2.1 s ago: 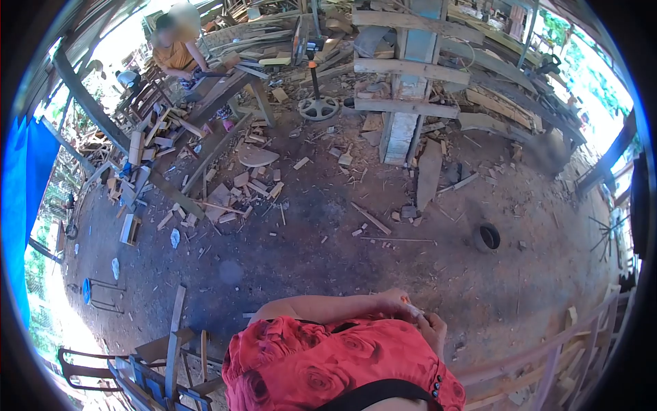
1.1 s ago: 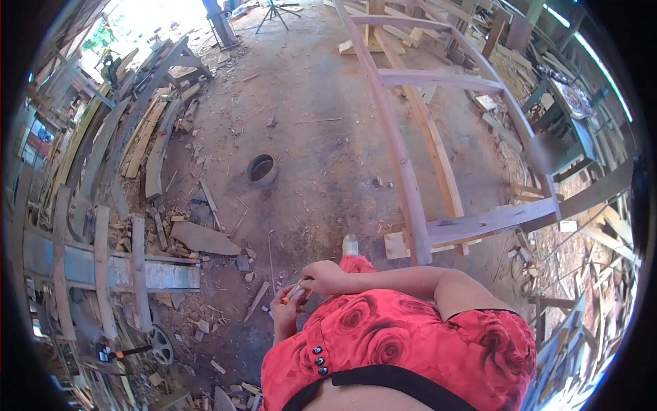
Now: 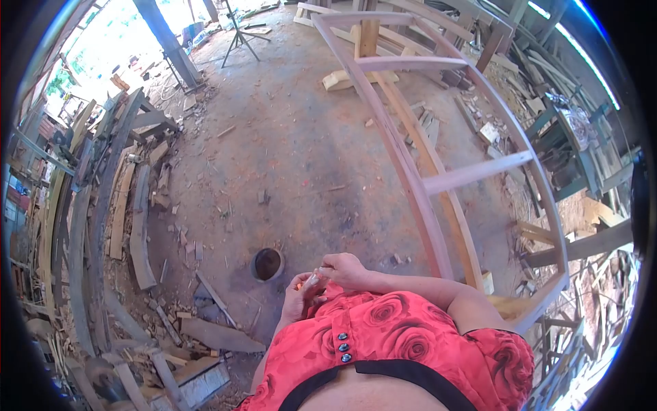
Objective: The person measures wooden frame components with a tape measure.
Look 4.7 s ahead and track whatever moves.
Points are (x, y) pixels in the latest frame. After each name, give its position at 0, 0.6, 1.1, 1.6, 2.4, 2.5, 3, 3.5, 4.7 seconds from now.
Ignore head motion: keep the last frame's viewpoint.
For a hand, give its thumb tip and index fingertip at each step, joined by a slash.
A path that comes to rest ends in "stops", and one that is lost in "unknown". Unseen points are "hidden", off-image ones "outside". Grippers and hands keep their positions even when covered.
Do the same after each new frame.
orange and silver tape measure: (310, 282) (321, 128) (340, 67) (338, 46) (358, 36) (363, 35) (375, 31) (349, 50) (373, 34)
left hand: (311, 279)/(314, 275) (328, 124)/(327, 128) (344, 64)/(344, 67) (338, 46)/(339, 51) (346, 54)/(344, 61) (347, 54)/(345, 60) (349, 54)/(347, 57) (349, 55)/(345, 63) (345, 61)/(344, 65)
right hand: (321, 271)/(325, 268) (334, 122)/(337, 127) (371, 66)/(372, 67) (411, 42)/(412, 45) (464, 55)/(466, 58) (466, 56)/(468, 58) (469, 59)/(473, 62) (466, 60)/(466, 61) (470, 59)/(472, 62)

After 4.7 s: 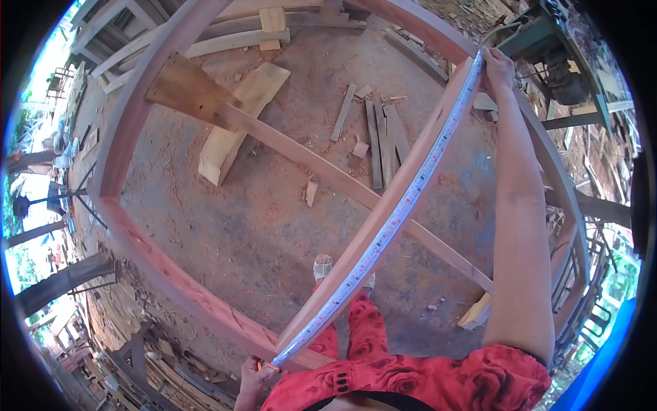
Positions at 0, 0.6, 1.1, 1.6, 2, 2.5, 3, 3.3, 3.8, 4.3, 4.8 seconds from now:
orange and silver tape measure: (267, 368) (265, 383) (247, 398) (235, 401) outside outside (123, 368) (101, 333) (82, 268) (69, 236) (68, 213)
left hand: (273, 371)/(269, 356) (270, 370)/(267, 358) (257, 383)/(259, 369) (236, 400)/(243, 388) outside/(240, 407) outside (120, 372)/(124, 360) (98, 335)/(104, 324) (79, 270)/(87, 262) (72, 235)/(81, 227) (81, 217)/(90, 210)
right hand: (483, 46)/(483, 47) (499, 48)/(498, 49) (468, 117)/(471, 120) (283, 355)/(290, 348) (253, 410)/(260, 406) outside (121, 367)/(126, 366) (99, 329)/(103, 329) (83, 263)/(86, 260) (77, 138)/(82, 137) outside

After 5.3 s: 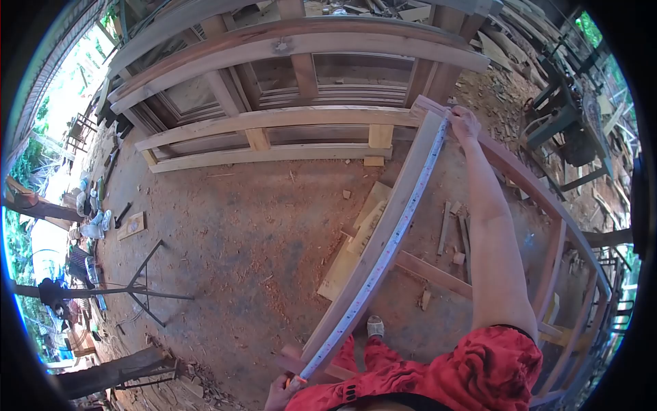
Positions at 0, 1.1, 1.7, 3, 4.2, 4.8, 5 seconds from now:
orange and silver tape measure: (295, 383) (292, 377) (293, 379) outside outside outside outside
left hand: (300, 383)/(300, 380) (297, 377)/(295, 369) (299, 377)/(294, 369) (305, 405)/(304, 392) outside outside outside
right hand: (446, 113)/(449, 114) (433, 105)/(434, 102) (431, 112)/(432, 107) (384, 323)/(387, 319) outside outside outside

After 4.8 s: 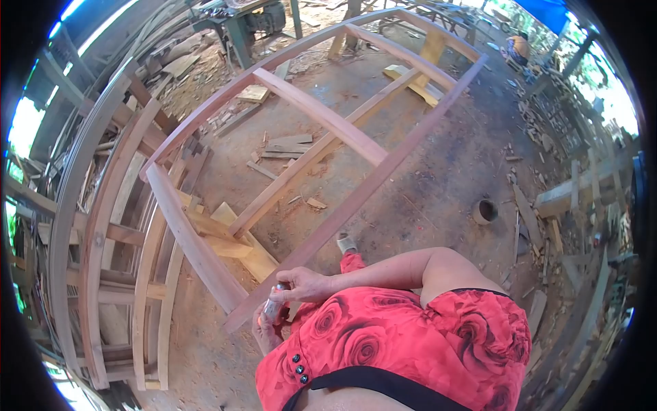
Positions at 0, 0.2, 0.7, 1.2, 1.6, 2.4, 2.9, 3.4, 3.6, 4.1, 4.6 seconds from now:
orange and silver tape measure: (274, 305) (294, 305) (406, 255) (467, 229) (454, 232) (427, 238) (413, 226) (380, 235) (379, 236) (360, 255) (359, 262)
left hand: (263, 313)/(266, 303) (280, 309)/(283, 298) (409, 253)/(405, 241) (505, 252)/(514, 226) (505, 283)/(511, 264) unknown
right hand: (274, 297)/(286, 293) (298, 287)/(308, 287) (410, 227)/(400, 227) (452, 199)/(438, 203) (449, 208)/(433, 211) (434, 220)/(426, 221) (409, 214)/(408, 207) (373, 243)/(371, 225) (371, 234)/(367, 226) (370, 243)/(367, 241) (372, 243)/(367, 247)

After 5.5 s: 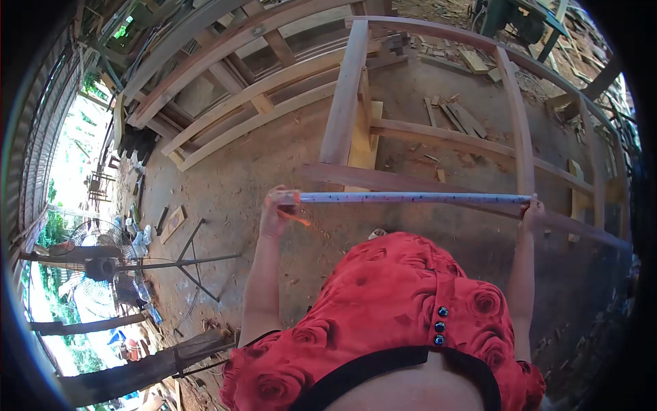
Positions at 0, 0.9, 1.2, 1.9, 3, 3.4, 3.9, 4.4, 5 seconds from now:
orange and silver tape measure: (288, 198) (279, 162) (288, 162) (364, 138) (374, 139) (307, 152) (301, 155) (320, 145) (334, 143)
left hand: (281, 195)/(283, 187) (278, 157)/(282, 158) (284, 158)/(289, 160) (289, 154)/(296, 159) (286, 160)/(298, 161) (276, 166)/(285, 169) (282, 160)/(287, 164) (280, 160)/(288, 164) (285, 157)/(293, 162)
right hand: (536, 193)/(530, 200) (567, 236)/(560, 247) (587, 251)/(580, 262) (590, 228)/(588, 235) (575, 219)/(575, 225) stops

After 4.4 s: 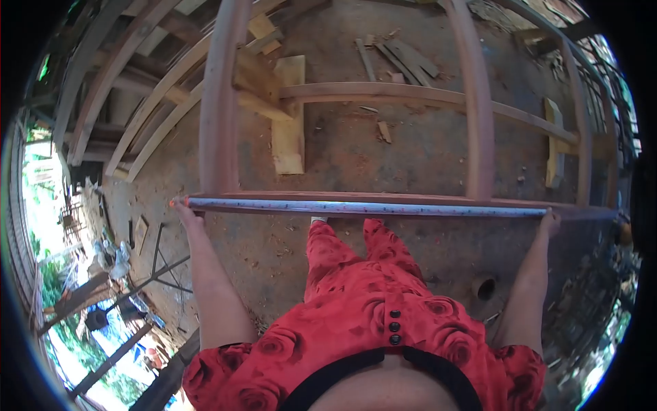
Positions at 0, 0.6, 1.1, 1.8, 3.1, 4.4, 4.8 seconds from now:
orange and silver tape measure: (181, 202) (186, 204) (169, 220) (149, 269) (258, 296) (170, 315) (136, 279)
left hand: (173, 197)/(185, 194) (176, 195)/(187, 193) (167, 209)/(176, 207) (155, 249)/(160, 247) (234, 294)/(253, 280) (165, 322)/(171, 313) (127, 285)/(138, 273)
right hand: (550, 207)/(551, 214) (550, 207)/(550, 213) (548, 209)/(548, 215) (435, 165)/(434, 166) (273, 294)/(287, 280) (190, 212)/(189, 193) (192, 204)/(191, 180)

